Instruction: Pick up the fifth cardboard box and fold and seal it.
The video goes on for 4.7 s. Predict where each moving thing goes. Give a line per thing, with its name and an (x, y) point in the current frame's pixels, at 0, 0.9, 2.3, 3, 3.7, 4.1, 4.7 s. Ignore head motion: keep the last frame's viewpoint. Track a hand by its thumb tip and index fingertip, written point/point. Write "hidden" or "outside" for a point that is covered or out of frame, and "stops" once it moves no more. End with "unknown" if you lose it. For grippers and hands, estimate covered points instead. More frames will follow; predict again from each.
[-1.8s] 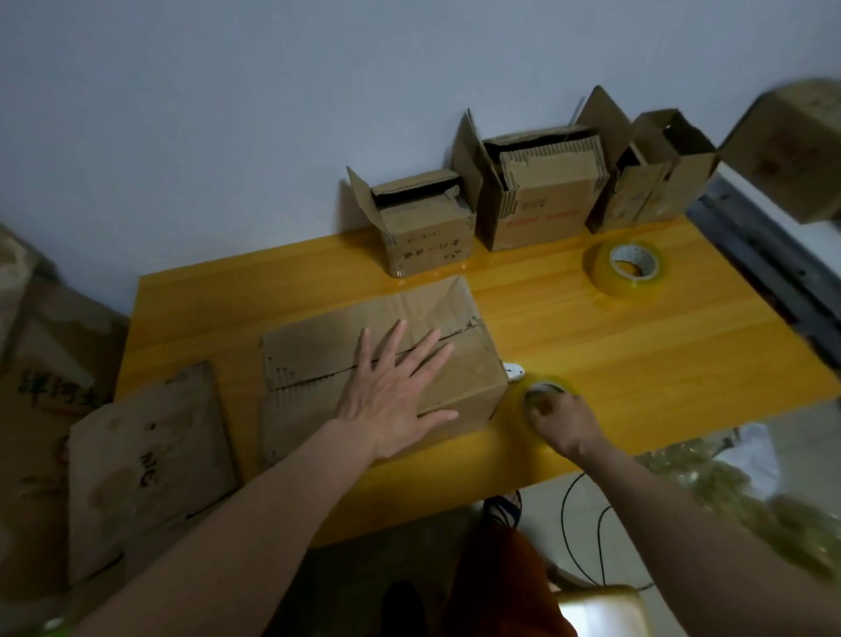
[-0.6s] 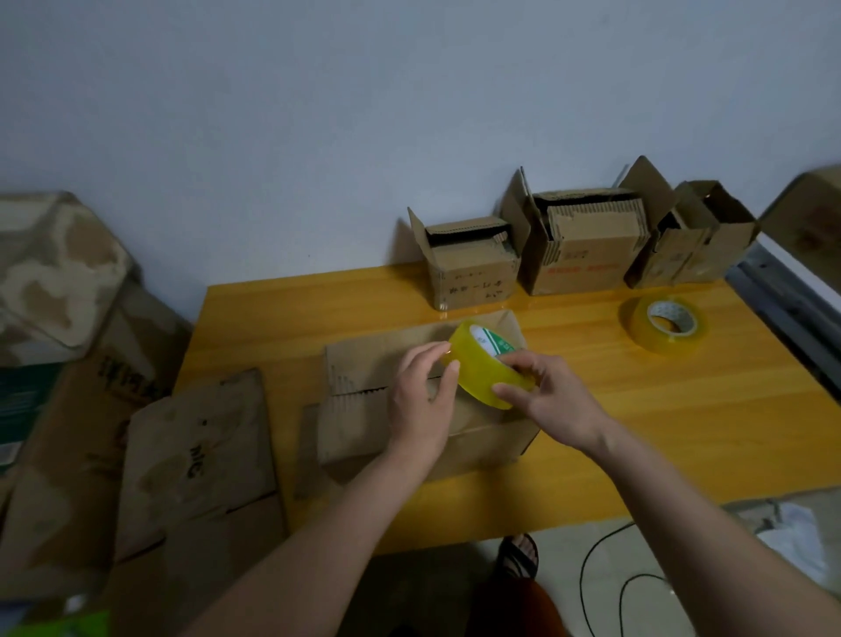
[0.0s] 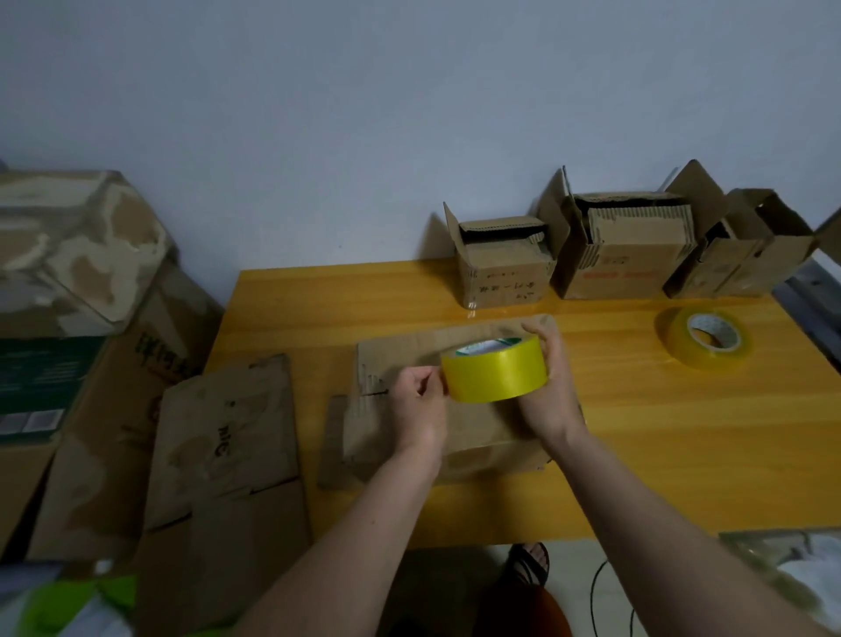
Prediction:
brown cardboard box: (447, 410) (447, 410) (465, 399) (473, 398) (480, 388) (487, 385) (492, 379)
yellow tape roll with green and white core: (494, 368) (426, 353) (428, 362) (500, 351) (558, 335) (608, 308) (619, 316)
left hand: (432, 373)/(440, 372) (323, 391)/(330, 389) (384, 405)/(370, 356) (391, 393)/(372, 351) (401, 387)/(377, 351) (409, 388)/(383, 353) (418, 390)/(385, 351)
right hand: (502, 358)/(515, 327) (459, 353)/(458, 311) (461, 366)/(456, 332) (526, 356)/(525, 322) (564, 323)/(570, 308) (644, 314)/(641, 268) (656, 316)/(648, 280)

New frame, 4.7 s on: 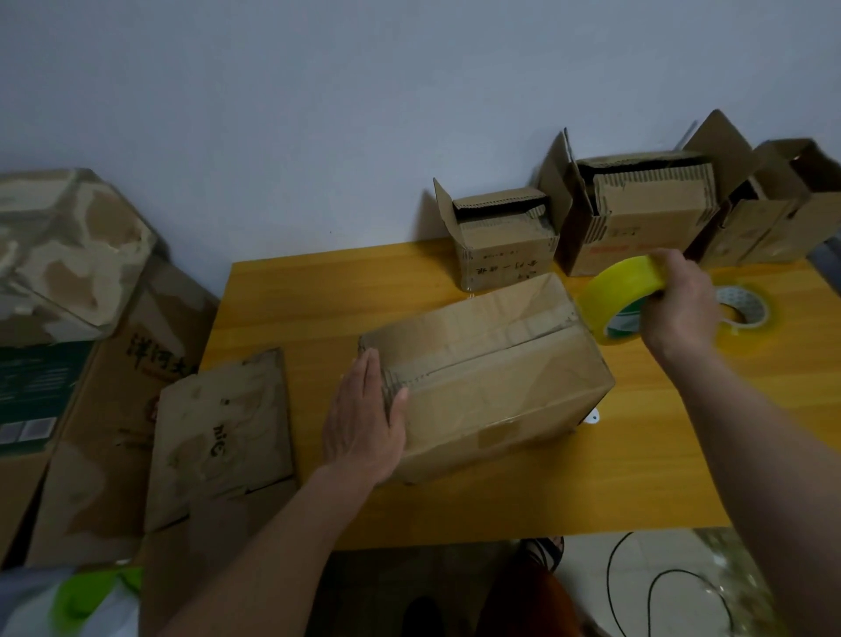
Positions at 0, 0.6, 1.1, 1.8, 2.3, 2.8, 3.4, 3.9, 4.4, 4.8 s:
brown cardboard box: (481, 377) (450, 378) (405, 373) (396, 320) (398, 304) stops
yellow tape roll with green and white core: (626, 299) (607, 357) (567, 406) (451, 453) (438, 436) (439, 439) (439, 439) (436, 434) (436, 438) (429, 430)
small white box cutter: (591, 416) (591, 416) (591, 416) (591, 416) (591, 416) (565, 401) (433, 372) (437, 374) (430, 392) (499, 400)
left hand: (402, 390)/(369, 348) (373, 347)/(349, 311) (524, 384)/(476, 344) (406, 385)/(423, 336) (428, 391)/(413, 339) (433, 389)/(409, 341) (432, 404)/(373, 344) (428, 405)/(403, 397) (423, 395)/(420, 396) (420, 388)/(417, 388)
right hand: (668, 297)/(660, 256) (635, 373)/(638, 338) (592, 430)/(596, 403) (435, 457)/(444, 449) (430, 442)/(441, 441) (582, 419)/(567, 397) (438, 375)/(424, 365) (440, 381)/(428, 374) (444, 386)/(422, 367) (502, 405)/(499, 402)

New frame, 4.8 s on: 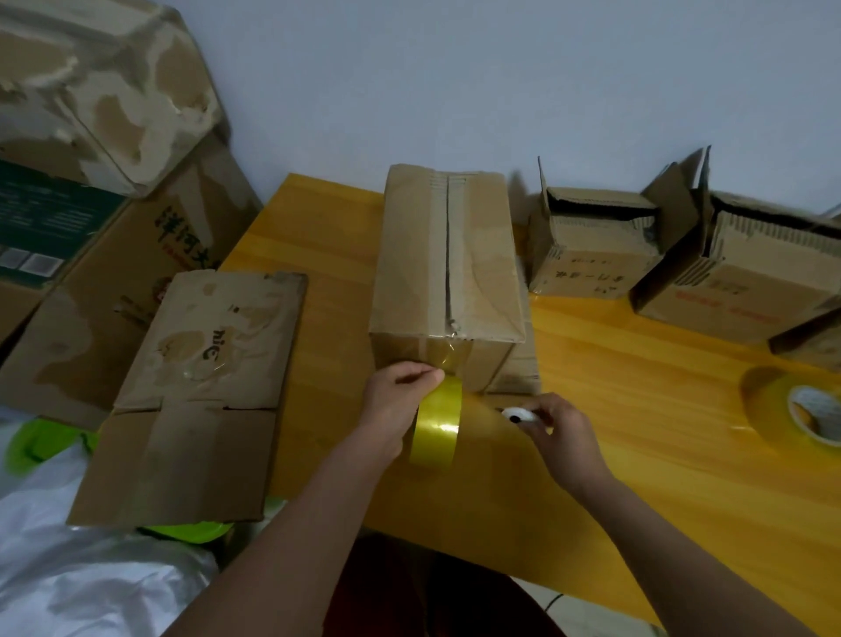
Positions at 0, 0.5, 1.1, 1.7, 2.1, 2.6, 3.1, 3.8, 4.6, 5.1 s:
brown cardboard box: (449, 276) (449, 276) (449, 276) (449, 276) (449, 276) (442, 288) (449, 322) (432, 319) (393, 277) (450, 306)
yellow tape roll with green and white core: (436, 420) (433, 415) (483, 493) (580, 507) (606, 476) (626, 482) stops
small white box cutter: (520, 416) (513, 423) (513, 423) (513, 423) (513, 423) (513, 423) (513, 423) (513, 423) (493, 392) (562, 431)
left hand: (443, 372)/(440, 371) (440, 373)/(444, 372) (489, 452)/(492, 455) (594, 492)/(592, 483) (611, 456)/(614, 462) (463, 321)/(434, 283) (447, 388)/(425, 351) (440, 396)/(401, 328) (367, 326)/(354, 294) (447, 373)/(436, 333)
right hand: (522, 423)/(521, 419) (451, 345)/(453, 308) (491, 451)/(496, 461) (598, 472)/(619, 503) (602, 507)/(617, 504) (570, 420)/(598, 389) (469, 385)/(495, 344) (438, 388)/(472, 341) (482, 385)/(536, 354) (553, 371)/(568, 341)

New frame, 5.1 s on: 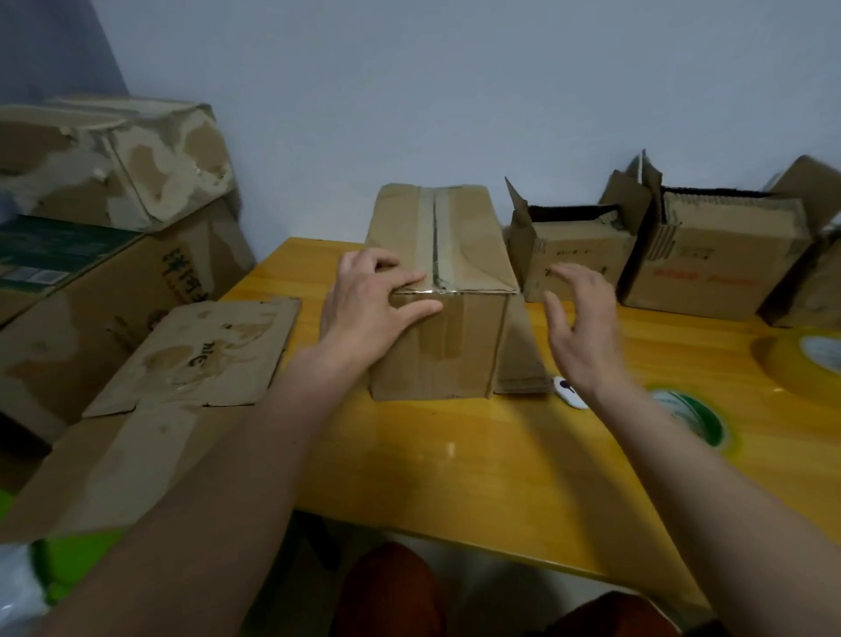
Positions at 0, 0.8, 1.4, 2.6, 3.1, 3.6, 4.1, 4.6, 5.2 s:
brown cardboard box: (440, 292) (452, 297) (455, 290) stops
left hand: (439, 297)/(424, 266) (464, 308)/(467, 291) (462, 299)/(470, 276) (474, 294)/(469, 263) (469, 292)/(470, 262) (465, 292)/(463, 269) (463, 291)/(460, 269) (468, 304)/(459, 279) (464, 290)/(453, 273)
right hand: (545, 293)/(554, 264) (472, 272)/(451, 274) (469, 236)/(475, 230) (473, 242)/(468, 231) (452, 229)/(448, 222) (434, 225)/(440, 216) (445, 237)/(437, 236) (472, 259)/(441, 276) (436, 209)/(435, 204)

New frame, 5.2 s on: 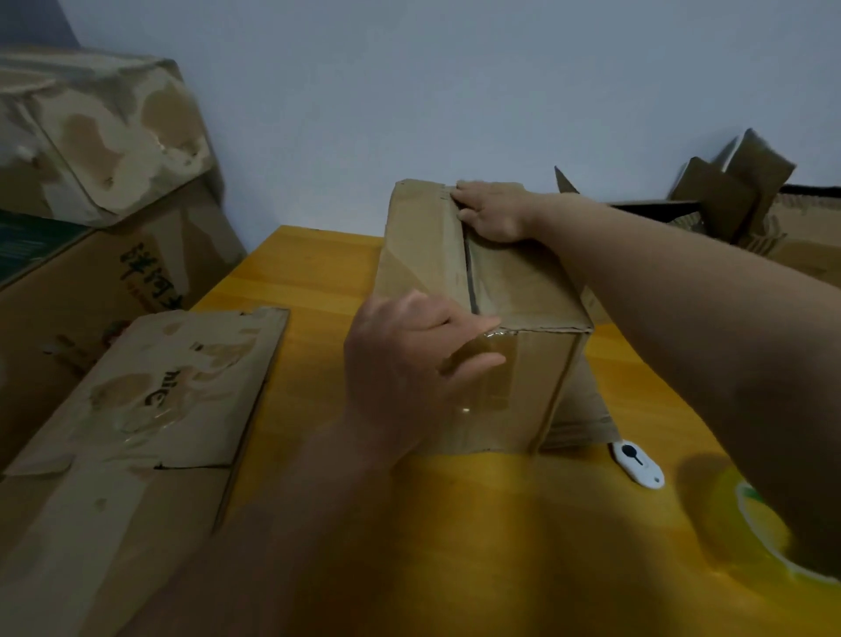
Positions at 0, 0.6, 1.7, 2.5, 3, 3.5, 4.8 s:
yellow tape roll with green and white core: (775, 539) (775, 539) (816, 571) (797, 591) (733, 544) (735, 488) (729, 316)
left hand: (505, 347)/(489, 318) (503, 389)/(484, 309) (752, 589)/(709, 523) (688, 556)/(704, 572) (589, 496)/(596, 504) (495, 468)/(494, 463) (342, 279)/(349, 289)
right hand: (459, 209)/(457, 199) (448, 198)/(464, 185) (777, 604)/(760, 538) (732, 607)/(723, 528) (727, 546)/(810, 479) (693, 475)/(706, 437) (772, 313)/(780, 254)

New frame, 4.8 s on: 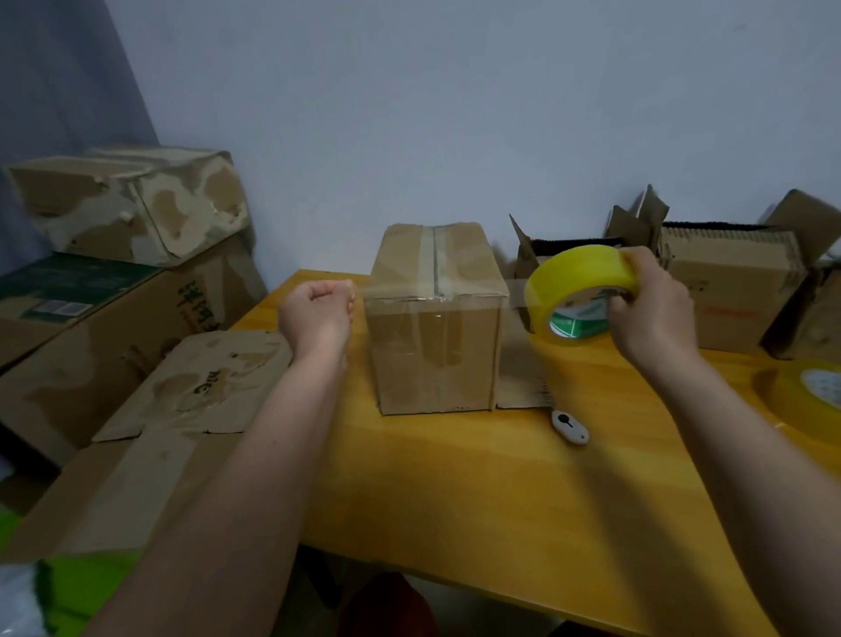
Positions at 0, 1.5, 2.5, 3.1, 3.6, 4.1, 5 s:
brown cardboard box: (436, 315) (399, 320) (410, 312) (400, 314) stops
yellow tape roll with green and white core: (582, 293) (481, 361) (415, 380) (407, 370) (408, 395) (406, 395) (402, 399)
small white box cutter: (569, 427) (569, 427) (513, 343) (394, 288) (387, 291) (389, 297) (504, 415)
left hand: (342, 281)/(347, 287) (355, 300)/(362, 299) (391, 316)/(392, 298) (381, 364)/(363, 348) (373, 398)/(367, 380) (375, 352)/(374, 347) (381, 351)/(374, 349)
right hand: (615, 292)/(616, 256) (494, 360)/(503, 335) (507, 345)/(505, 337) (389, 283)/(386, 295) (380, 288)/(385, 296) (393, 304)/(391, 293) (502, 420)/(506, 417)

